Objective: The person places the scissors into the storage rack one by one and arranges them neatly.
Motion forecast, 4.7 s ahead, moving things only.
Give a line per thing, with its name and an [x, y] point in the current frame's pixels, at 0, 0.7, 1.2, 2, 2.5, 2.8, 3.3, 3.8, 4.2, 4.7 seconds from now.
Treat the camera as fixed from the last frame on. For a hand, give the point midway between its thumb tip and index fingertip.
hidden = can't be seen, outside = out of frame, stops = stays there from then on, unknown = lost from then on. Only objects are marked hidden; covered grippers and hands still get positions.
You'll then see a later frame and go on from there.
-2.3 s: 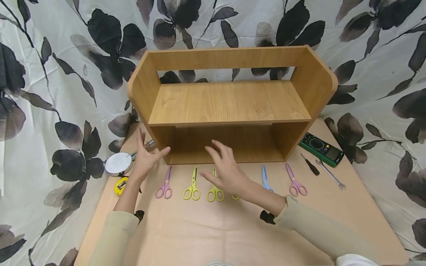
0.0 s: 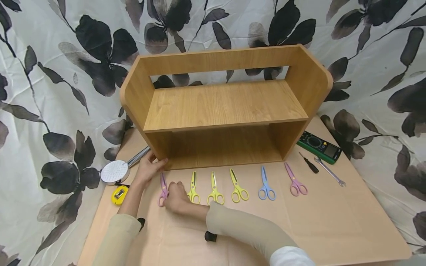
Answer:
pink scissors: [164, 191] [169, 200] [173, 172] [157, 113] stops
right hand: [163, 201] [170, 208] [177, 182] [156, 118] [153, 122] [154, 123] [155, 123] [157, 123] [173, 146] [190, 188]

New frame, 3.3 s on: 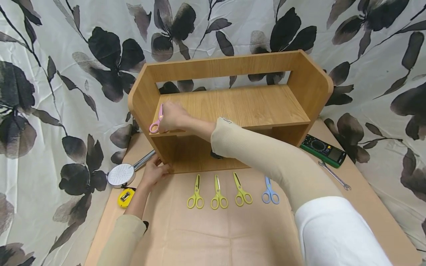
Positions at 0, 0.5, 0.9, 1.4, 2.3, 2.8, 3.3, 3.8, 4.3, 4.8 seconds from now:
yellow scissors: [196, 194] [196, 194] [196, 194] [196, 194] [197, 192] [196, 192] [197, 191] [193, 194] [188, 178] [186, 124]
right hand: [160, 126] [162, 126] [177, 148] [194, 190] [197, 200] [197, 200] [197, 198] [194, 203] [189, 188] [186, 133]

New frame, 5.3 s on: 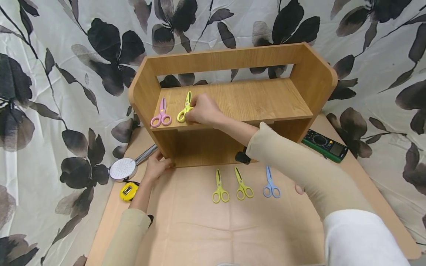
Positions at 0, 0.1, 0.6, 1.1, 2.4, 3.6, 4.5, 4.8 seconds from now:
right hand: [188, 115] [190, 115] [188, 114] [189, 116] [211, 164] [219, 197] stops

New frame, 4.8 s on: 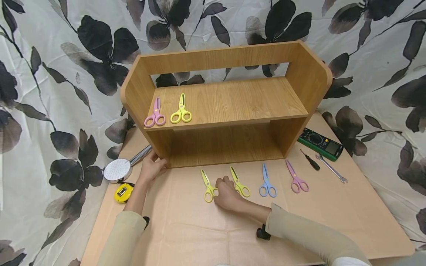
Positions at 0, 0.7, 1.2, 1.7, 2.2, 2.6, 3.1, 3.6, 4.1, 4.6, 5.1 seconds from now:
yellow scissors: [209, 187] [209, 189] [207, 183] [210, 145] [208, 106] stops
right hand: [215, 196] [214, 197] [212, 192] [214, 157] [210, 114] [211, 112] [213, 111] [212, 114] [213, 116] [229, 132] [238, 171]

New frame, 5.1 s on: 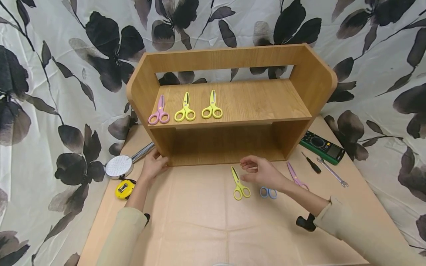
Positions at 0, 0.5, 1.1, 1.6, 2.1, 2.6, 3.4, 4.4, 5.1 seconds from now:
yellow scissors: [239, 185] [239, 185] [239, 185] [239, 186] [240, 186] [239, 186] [240, 166] [243, 105] [239, 104]
right hand: [239, 171] [241, 187] [241, 191] [242, 191] [243, 191] [241, 194] [244, 176] [245, 111] [246, 111]

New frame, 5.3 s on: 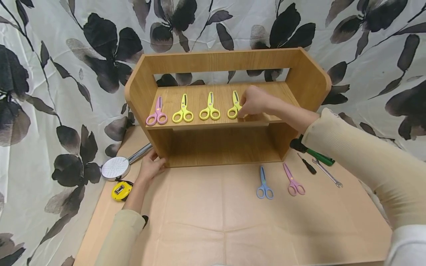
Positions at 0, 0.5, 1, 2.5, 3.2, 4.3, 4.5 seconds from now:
right hand: [242, 113] [242, 114] [242, 115] [267, 186] [267, 193] stops

